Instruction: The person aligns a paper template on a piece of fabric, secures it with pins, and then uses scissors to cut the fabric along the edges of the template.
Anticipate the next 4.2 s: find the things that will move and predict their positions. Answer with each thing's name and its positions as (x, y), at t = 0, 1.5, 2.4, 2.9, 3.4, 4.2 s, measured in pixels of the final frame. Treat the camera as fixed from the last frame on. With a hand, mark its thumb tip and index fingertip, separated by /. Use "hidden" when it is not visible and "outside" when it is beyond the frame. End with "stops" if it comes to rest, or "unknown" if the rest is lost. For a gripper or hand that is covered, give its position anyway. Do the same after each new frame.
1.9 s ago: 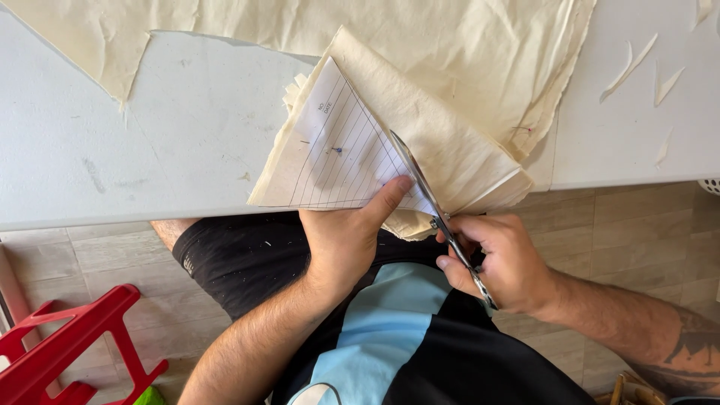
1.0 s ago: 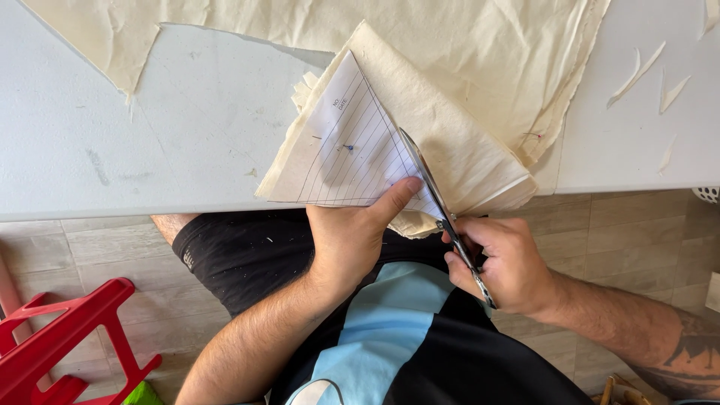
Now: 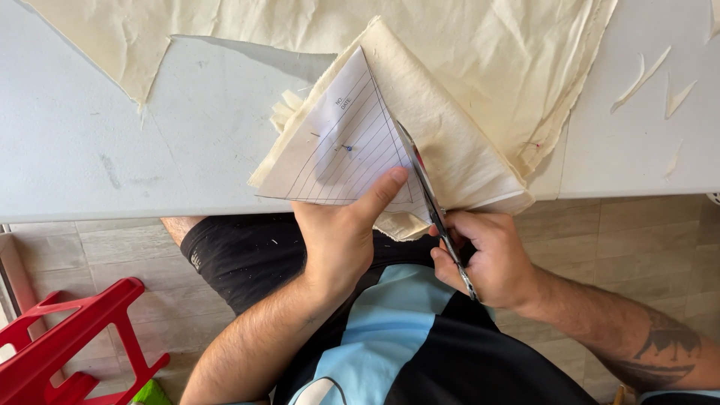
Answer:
metal scissors with black handles: (435, 211) (437, 211) (420, 204) (415, 204) (410, 211) (406, 216)
triangular lined paper template: (351, 146) (366, 153) (344, 165) (345, 179) (336, 188) (338, 195)
folded cream fabric: (450, 144) (457, 139) (434, 154) (429, 157) (423, 163) (417, 178)
blue-headed sewing pin: (347, 147) (363, 156) (333, 168) (332, 172) (325, 182) (326, 186)
dark-headed sewing pin: hidden hidden (377, 210) (376, 213) (368, 225) (366, 229)
left hand: (411, 174)/(345, 120) (420, 188)/(365, 134) (283, 163)/(265, 83) (368, 144)/(325, 145) (362, 146)/(318, 134) (356, 156)/(352, 60)
right hand: (430, 246)/(436, 241) (420, 242)/(431, 239) (420, 246)/(432, 243) (417, 246)/(426, 242) (405, 259)/(419, 254) (397, 258)/(410, 248)

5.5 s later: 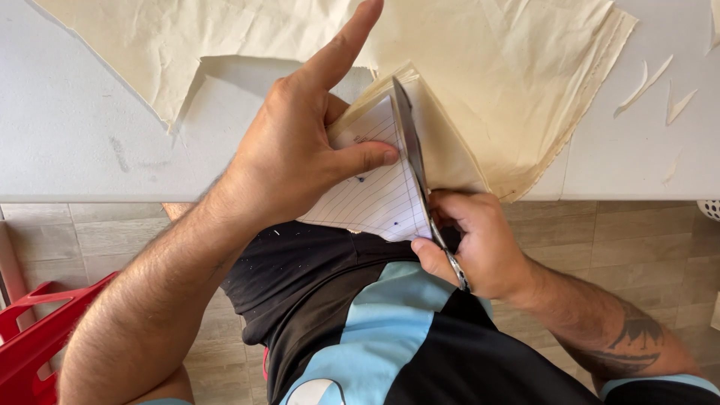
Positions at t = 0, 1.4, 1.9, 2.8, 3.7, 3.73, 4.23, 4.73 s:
metal scissors with black handles: (424, 194) (416, 181) (418, 173) (414, 168) (396, 109) (394, 109) (373, 41) (367, 29)
triangular lined paper template: (374, 186) (366, 173) (371, 176) (370, 175) (356, 145) (352, 143) (324, 64) (318, 57)
folded cream fabric: (444, 152) (432, 145) (432, 141) (433, 136) (380, 195) (369, 200) (368, 146) (368, 146)
blue-headed sewing pin: (361, 179) (353, 170) (358, 176) (356, 180) (348, 147) (344, 145) (320, 63) (313, 56)
dark-headed sewing pin: (396, 223) (387, 213) (392, 221) (387, 211) (380, 180) (378, 179) (360, 107) (353, 97)
left hand: (390, 156)/(371, 2) (375, 107)/outside (384, 116)/outside (386, 121)/outside (370, 78)/outside (369, 74)/outside outside outside
right hand: (416, 239)/(430, 234) (408, 228)/(429, 228) (403, 229)/(425, 219) (401, 217)/(424, 208) (391, 172)/(415, 171) (388, 168)/(414, 166) (366, 88)/(382, 87) (364, 77)/(375, 74)

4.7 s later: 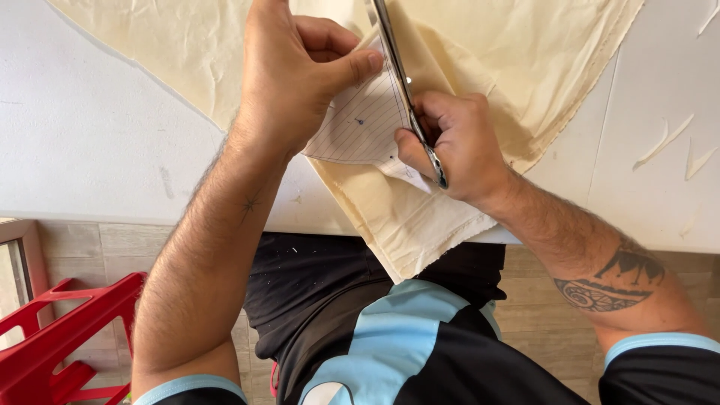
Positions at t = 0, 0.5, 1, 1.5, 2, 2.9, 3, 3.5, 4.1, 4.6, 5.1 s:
metal scissors with black handles: (405, 90) (573, 111) (634, 168) (591, 136) (540, 60) stops
triangular lined paper template: (363, 121) (220, 94) (150, 40) (136, 47) (143, 108) (263, 192) (279, 197) (377, 214) (444, 231) (428, 230) (453, 222)
triangular cream fabric piece: hidden (194, 131) (103, 104) (83, 123) (101, 194) (150, 285) (192, 293) (411, 241) (484, 261) (462, 258) (522, 261)
blue-headed sewing pin: (359, 120) (199, 87) (109, 44) (97, 57) (105, 143) hidden hidden hidden outside stops
dark-headed sewing pin: (391, 158) (283, 117) (199, 22) (180, 24) (155, 69) (282, 160) (302, 179) (388, 174) (450, 210) (426, 204) (593, 128)
left hand: (383, 57)/(358, 64) outside (44, 19)/outside (7, 8)/outside (48, 92)/(50, 94) (220, 257)/(180, 193) (247, 267)/(211, 199) (343, 243)/(336, 192) (399, 283)/(377, 260) (433, 235)/(336, 139) (454, 247)/(376, 166)
right hand: (401, 137)/(411, 134) (522, 173)/(511, 154) (596, 195)/(588, 178) (555, 177)/(577, 155) (527, 139)/(570, 78) (259, 265)/(251, 249) (265, 277)/(272, 268) (692, 136)/(670, 141) (503, 267)/(474, 205) (437, 249)/(465, 208) (479, 227)/(492, 242)

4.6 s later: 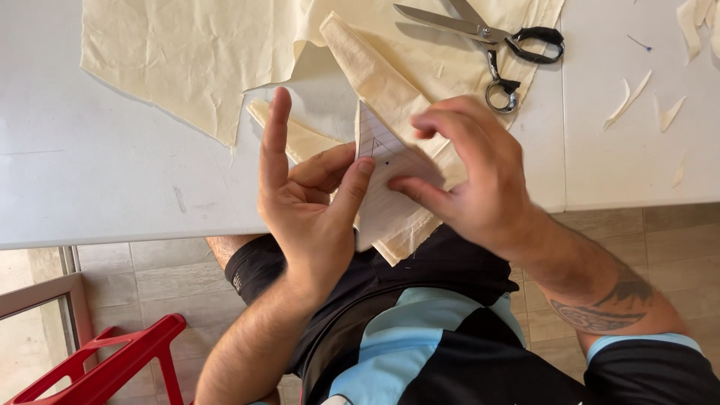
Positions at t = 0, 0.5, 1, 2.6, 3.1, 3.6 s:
triangular lined paper template: (386, 178) (403, 165) (299, 204) hidden hidden (666, 27)
triangular cream fabric piece: (362, 141) (403, 137) (303, 165) (21, 84) (53, 70) (83, 57)
dark-headed sewing pin: (387, 163) (524, 85) (651, 13) (588, 50) stops
left hand: (376, 166)/(285, 99) (396, 175)/(325, 121) (250, 178)/(157, 141) outside (81, 98)/(41, 73) (254, 112)/(226, 69)
right hand: (390, 186)/(405, 146) (411, 152)/(424, 164) (658, 26)/(656, 28) unknown

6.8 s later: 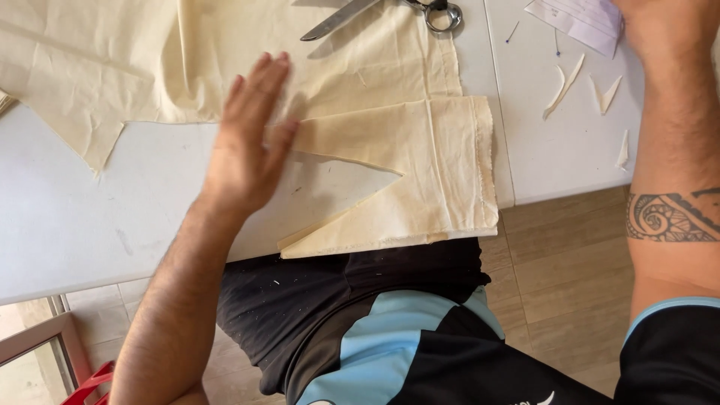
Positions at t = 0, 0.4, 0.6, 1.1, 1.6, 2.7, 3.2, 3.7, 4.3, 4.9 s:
triangular lined paper template: hidden (583, 23) (612, 16) (335, 143) (295, 169) (348, 150) (338, 128) (310, 141) (307, 144) (334, 139)
left hand: (310, 124)/(299, 66) (225, 111)/(225, 90) (206, 111)/(203, 91) (314, 186)/(247, 104) (276, 179)/(196, 109) (237, 137)/(215, 111) (242, 140)/(238, 129) (208, 146)/(212, 118) (251, 135)/(252, 131) (252, 132)/(257, 129)

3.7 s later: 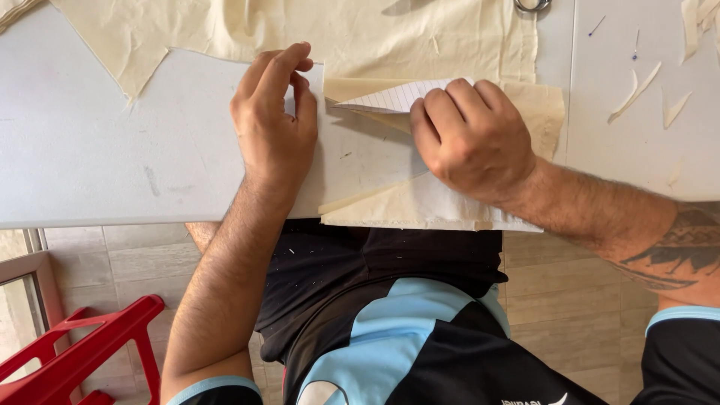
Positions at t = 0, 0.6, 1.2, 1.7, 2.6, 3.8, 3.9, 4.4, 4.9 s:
triangular lined paper template: (399, 98) (386, 102) (412, 102) (423, 97) (425, 99) (440, 97) (441, 94) (443, 93) (464, 87)
large cream fabric sheet: (309, 25) (309, 25) (309, 25) (309, 25) (309, 25) (307, 20) (306, 19) (306, 19) (331, 14)
left hand: (287, 86)/(305, 51) (332, 82)/(336, 77) (328, 81)/(337, 77) (342, 102)/(375, 86) (371, 87)/(370, 91) outside outside outside (416, 90)/(416, 81)
right hand: (453, 97)/(434, 116) (436, 114)/(418, 132) (453, 118)/(449, 118) (428, 136)/(460, 108) (454, 116)/(462, 107) (479, 111)/(486, 99) (481, 107)/(488, 98) (482, 103)/(489, 97) (507, 87)/(498, 82)

